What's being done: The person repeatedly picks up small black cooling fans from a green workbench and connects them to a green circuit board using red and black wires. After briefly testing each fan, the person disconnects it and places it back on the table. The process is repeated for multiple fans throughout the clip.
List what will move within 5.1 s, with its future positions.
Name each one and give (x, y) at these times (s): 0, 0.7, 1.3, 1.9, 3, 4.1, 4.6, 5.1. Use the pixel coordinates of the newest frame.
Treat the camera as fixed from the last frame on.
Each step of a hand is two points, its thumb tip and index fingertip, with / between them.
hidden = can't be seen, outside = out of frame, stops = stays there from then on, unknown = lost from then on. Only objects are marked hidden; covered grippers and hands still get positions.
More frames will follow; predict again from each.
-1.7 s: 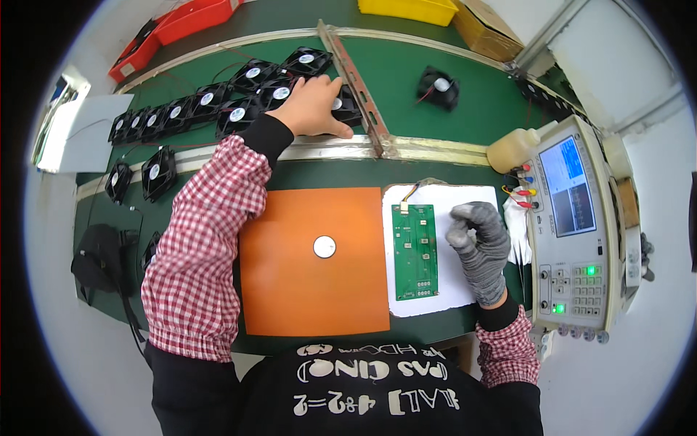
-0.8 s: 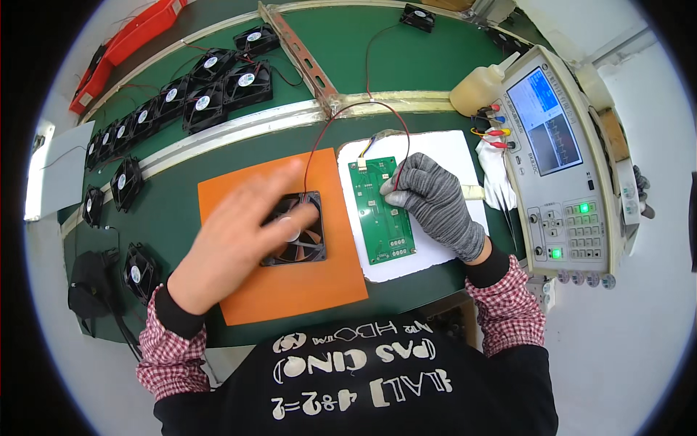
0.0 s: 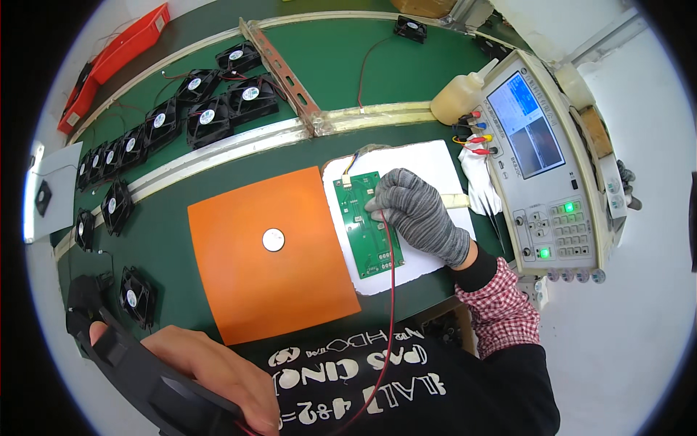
black cooling fan: (153, 381) (440, 65) stops
black cooling fan: (253, 98) (272, 100) (196, 170) (314, 282) (412, 25) stops
black cooling fan: (209, 121) (209, 121) (209, 121) (209, 121) hidden (296, 253) (199, 375) (312, 97)
left hand: (129, 336)/(254, 403) (270, 122)/(265, 116) (199, 221)/(200, 215) (301, 304)/(285, 279) (348, 282)/(381, 253) (308, 287)/(287, 210) (252, 387)/(277, 366) (329, 152)/(282, 21)
right hand: (379, 219)/(378, 207) (392, 206)/(396, 186) (389, 203)/(386, 191) (379, 216)/(386, 207) (378, 230)/(373, 186) (381, 216)/(381, 203) (378, 217)/(382, 206) (387, 195)/(387, 182)

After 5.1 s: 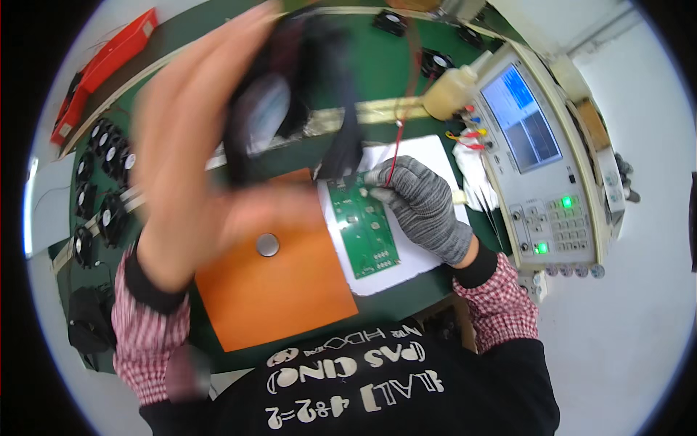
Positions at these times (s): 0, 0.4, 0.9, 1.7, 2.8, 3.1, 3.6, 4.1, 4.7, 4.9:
black cooling fan: (289, 104) (357, 36) (357, 36) (357, 36) (357, 36) (357, 36) (357, 36) (357, 36) hidden hidden
black cooling fan: (231, 61) (237, 59) (203, 190) (290, 258) (297, 38) stops
black cooling fan: (157, 132) (157, 132) (157, 132) (157, 132) (157, 132) (191, 119) hidden (145, 317) hidden (92, 337)
black cooling fan: (134, 314) (134, 314) (134, 314) (134, 314) (134, 314) (134, 314) (134, 314) (134, 314) hidden (100, 333)
black cooling fan: (180, 92) (180, 92) (180, 92) (180, 92) (229, 71) (235, 82) stops
left hand: (311, 161)/(250, 26) (253, 68)/(236, 41) (216, 175)/(154, 159) (304, 289)/(288, 217) (256, 77)/(221, 45) (205, 139)/(189, 91) unknown
right hand: (377, 197)/(375, 183) (403, 160)/(401, 122) (371, 292)/(342, 256) (369, 218)/(369, 207) (378, 212)/(381, 184) (376, 206)/(374, 188) (388, 199)/(382, 192) (393, 191)/(386, 184) stops

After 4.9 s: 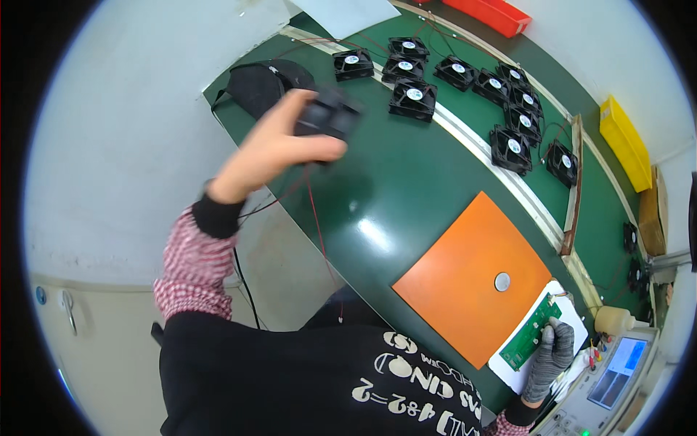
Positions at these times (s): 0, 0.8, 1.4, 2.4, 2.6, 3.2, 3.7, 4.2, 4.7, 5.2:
black cooling fan: (325, 113) (293, 97) (334, 137) stops
black cooling fan: (331, 124) (303, 104) (339, 152) stops
black cooling fan: (511, 149) (511, 149) (511, 149) (567, 151) (524, 288) (503, 297) (516, 353) (646, 274) stops
black cooling fan: (563, 163) (563, 163) (563, 163) (563, 163) (563, 163) (563, 163) (563, 163) (555, 189) (539, 181) (504, 299)
left hand: (337, 145)/(335, 97) (307, 124)/(283, 86) (337, 145)/(319, 81) (564, 175)/(560, 109) (505, 303)/(556, 261) (473, 314)/(538, 279) (531, 360)/(529, 339) (555, 209)/(580, 174) (524, 206)/(576, 177) (474, 332)/(535, 283)
right hand: (548, 332)/(551, 325) (548, 331)/(551, 325) (542, 332)/(547, 325) (557, 336)/(563, 329) (546, 331)/(550, 324) (534, 336)/(540, 324) (529, 333)/(538, 327) (556, 336)/(570, 332) (557, 342)/(561, 332) (530, 334)/(539, 328)

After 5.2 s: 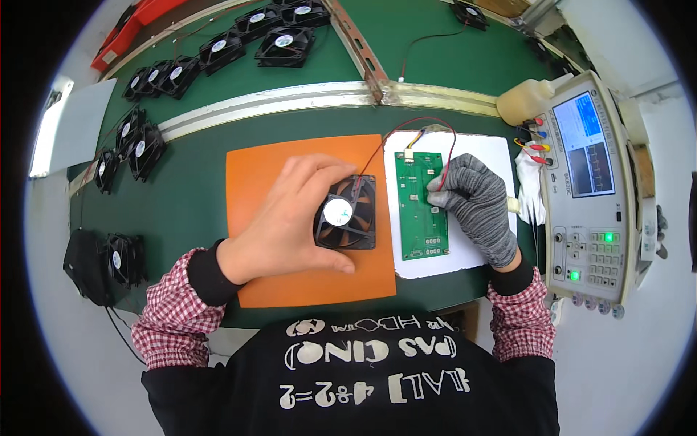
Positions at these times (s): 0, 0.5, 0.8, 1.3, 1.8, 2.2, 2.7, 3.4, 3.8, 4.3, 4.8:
black cooling fan: (345, 211) (247, 349) (436, 222) (547, 48) stops
black cooling fan: (285, 46) (285, 46) (285, 46) (363, 103) (254, 147) (340, 221) (305, 378) (408, 46) (518, 23) stops
black cooling fan: (304, 13) (304, 13) (304, 13) (304, 13) (304, 13) (304, 13) (304, 13) (321, 37) (333, 54) (179, 84) (332, 210)
left hand: (351, 268)/(355, 167) (315, 410)/(334, 253) (381, 169)/(401, 59) (357, 138)/(379, 63) (271, 182)/(230, 94) (346, 276)/(347, 174) (305, 368)/(232, 348) (351, 80)/outside (312, 87)/(318, 75) (196, 149)/(197, 145) (334, 262)/(330, 159)
right hand: (432, 200)/(434, 187) (429, 200)/(440, 191) (430, 200)/(438, 189) (430, 218)/(477, 141) (447, 189)/(443, 176) (433, 196)/(438, 187) (429, 199)/(434, 188) (432, 196)/(439, 190) (443, 194)/(457, 166) (458, 183)/(454, 169) (436, 198)/(438, 189)

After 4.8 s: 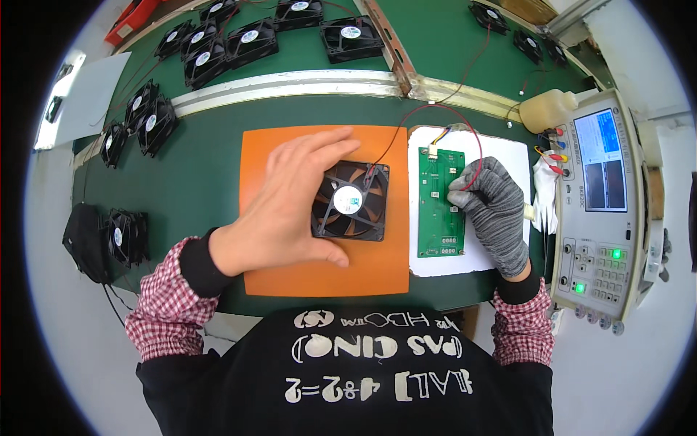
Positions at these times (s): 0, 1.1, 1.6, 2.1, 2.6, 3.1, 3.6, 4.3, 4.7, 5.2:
black cooling fan: (350, 201) (367, 353) (509, 11) (509, 11) (509, 11) (509, 11) (509, 11) (509, 11) hidden hidden
black cooling fan: (352, 39) (352, 39) (371, 51) (198, 67) (366, 205) (361, 210) (306, 345) (424, 213) hidden (106, 238)
left hand: (348, 254)/(355, 149) (312, 315)/(268, 267) (346, 85)/(349, 78) (197, 131)/(200, 112) (354, 253)/(368, 161) (351, 244)/(370, 164) (294, 368)/(321, 271) (398, 219)/(448, 151) unknown
right hand: (453, 198)/(457, 189) (446, 197)/(454, 184) (470, 190)/(485, 166) (473, 185)/(469, 170) (446, 199)/(452, 188) (442, 200)/(448, 188) (444, 197)/(452, 189) (470, 187)/(489, 161) (477, 188)/(478, 177) (469, 188)/(468, 179)

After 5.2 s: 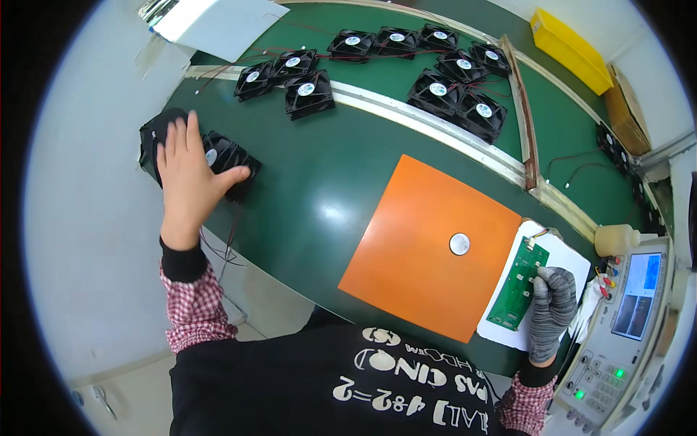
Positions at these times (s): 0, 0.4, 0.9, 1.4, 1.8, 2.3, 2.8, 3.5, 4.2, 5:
black cooling fan: (309, 95) (332, 95) (498, 303) (492, 260) (479, 262) (570, 367) (594, 274) (602, 132) stops
black cooling fan: (481, 114) (481, 114) (481, 114) (481, 114) (481, 114) (481, 114) (481, 114) (477, 185) (465, 254) (533, 327)
left hand: (241, 156)/(199, 111) (352, 114)/(355, 105) (445, 339)/(452, 329) (451, 287)/(472, 265) (448, 296)/(496, 231) (427, 419)/(472, 367) (535, 257)/(590, 150) (448, 312)/(469, 322) (436, 286)/(488, 223) (518, 332)/(580, 248)
right hand: (539, 281)/(542, 273) (533, 282)/(538, 276) (522, 304)/(534, 280) (524, 282)/(532, 273) (518, 283)/(527, 274) (514, 282)/(525, 276) (517, 281)/(526, 277) (504, 312)/(504, 288) (515, 282)/(524, 273) (518, 280)/(529, 280)

